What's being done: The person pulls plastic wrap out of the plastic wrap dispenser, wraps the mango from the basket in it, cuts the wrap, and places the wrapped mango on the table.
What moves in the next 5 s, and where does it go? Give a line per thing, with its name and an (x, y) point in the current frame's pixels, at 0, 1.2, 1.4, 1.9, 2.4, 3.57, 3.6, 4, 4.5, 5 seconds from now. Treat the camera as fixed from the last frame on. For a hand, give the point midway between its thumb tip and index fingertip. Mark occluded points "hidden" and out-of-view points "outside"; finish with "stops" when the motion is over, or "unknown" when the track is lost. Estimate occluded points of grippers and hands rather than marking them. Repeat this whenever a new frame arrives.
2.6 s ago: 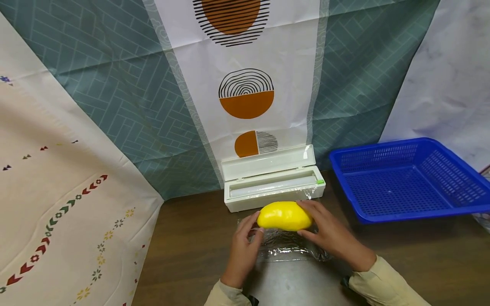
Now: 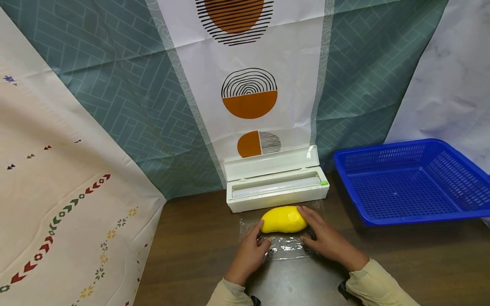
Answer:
left hand: (265, 229) (252, 229) (252, 236) (251, 254) (253, 257) (255, 260) (256, 260) (255, 259) (256, 257) (247, 251)
right hand: (298, 223) (305, 220) (310, 225) (324, 242) (327, 251) (327, 252) (327, 252) (329, 242) (328, 234) (329, 231)

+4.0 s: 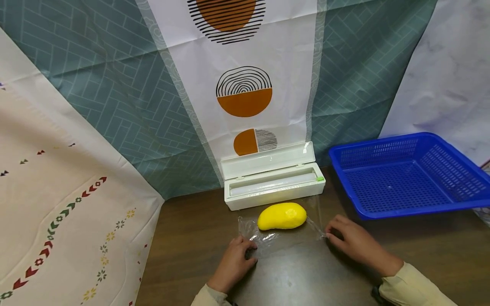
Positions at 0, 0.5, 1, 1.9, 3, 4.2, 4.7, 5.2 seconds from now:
clear plastic wrap sheet: (283, 233) (284, 231) (283, 229) (282, 223) (282, 216) stops
left hand: (253, 255) (254, 253) (246, 248) (241, 236) (242, 221) (248, 213) (272, 221) (270, 218)
right hand: (326, 237) (325, 230) (326, 226) (326, 220) (323, 210) (321, 208) (321, 207) (315, 202)

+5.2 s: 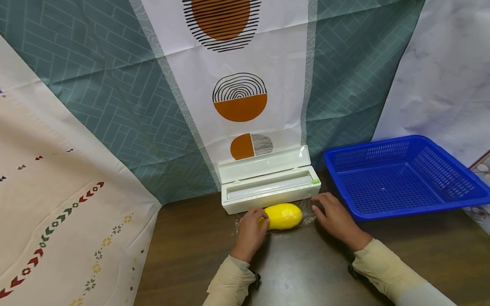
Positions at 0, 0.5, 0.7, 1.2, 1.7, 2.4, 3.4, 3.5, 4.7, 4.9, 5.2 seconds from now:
left hand: (266, 220) (266, 218) (266, 217) (267, 217) (266, 216) (277, 221) (274, 220) (274, 219) (272, 219) (269, 218) (266, 215)
right hand: (311, 204) (282, 213) (280, 211) (280, 211) (282, 209) (282, 208) (278, 215) stops

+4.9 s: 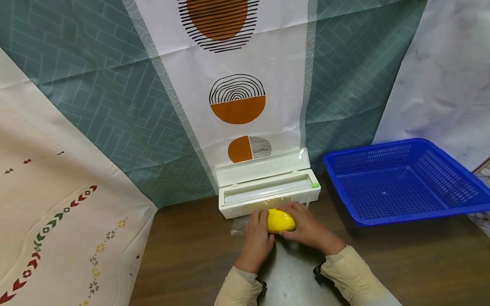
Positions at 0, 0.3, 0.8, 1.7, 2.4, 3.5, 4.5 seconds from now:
right hand: (277, 222) (278, 219) (284, 216) (313, 209) (304, 196) (277, 216) (278, 215)

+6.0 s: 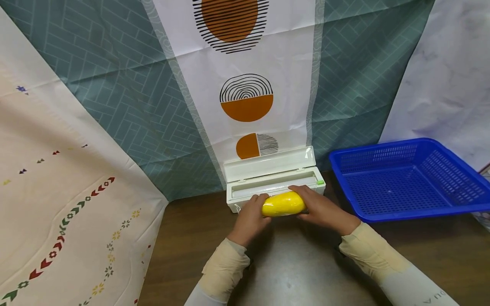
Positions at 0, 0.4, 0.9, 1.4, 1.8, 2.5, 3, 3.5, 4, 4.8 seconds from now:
yellow mango: (283, 204) (284, 204) (284, 202) (283, 195) (282, 188) (279, 178) (278, 176) (276, 173) (277, 171) (281, 175)
clear plastic wrap sheet: (282, 202) (282, 202) (282, 201) (282, 195) (281, 188) (279, 178) (278, 177) (276, 175) (277, 173) (280, 177)
left hand: (268, 209) (267, 209) (264, 205) (262, 198) (260, 190) (258, 181) (256, 178) stops
right hand: (292, 203) (295, 203) (293, 202) (293, 195) (291, 187) (288, 177) (288, 174) (287, 170) (287, 169) (291, 174)

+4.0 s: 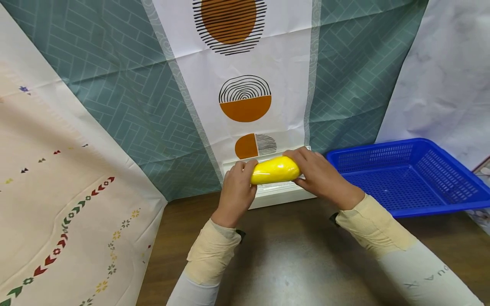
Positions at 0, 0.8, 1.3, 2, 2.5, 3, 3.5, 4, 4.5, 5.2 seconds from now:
yellow mango: (275, 170) (279, 175) (277, 169) (282, 184) (285, 200) (288, 214) (290, 227) (291, 234) stops
clear plastic wrap sheet: (275, 173) (278, 176) (277, 175) (281, 184) (283, 198) (285, 206) (286, 215) stops
left hand: (254, 173) (255, 176) (254, 172) (257, 188) (258, 202) (263, 216) (267, 229) (268, 238) stops
right hand: (285, 168) (289, 173) (288, 168) (294, 183) (297, 197) (299, 213) (301, 226) (301, 234) (301, 237) (303, 231)

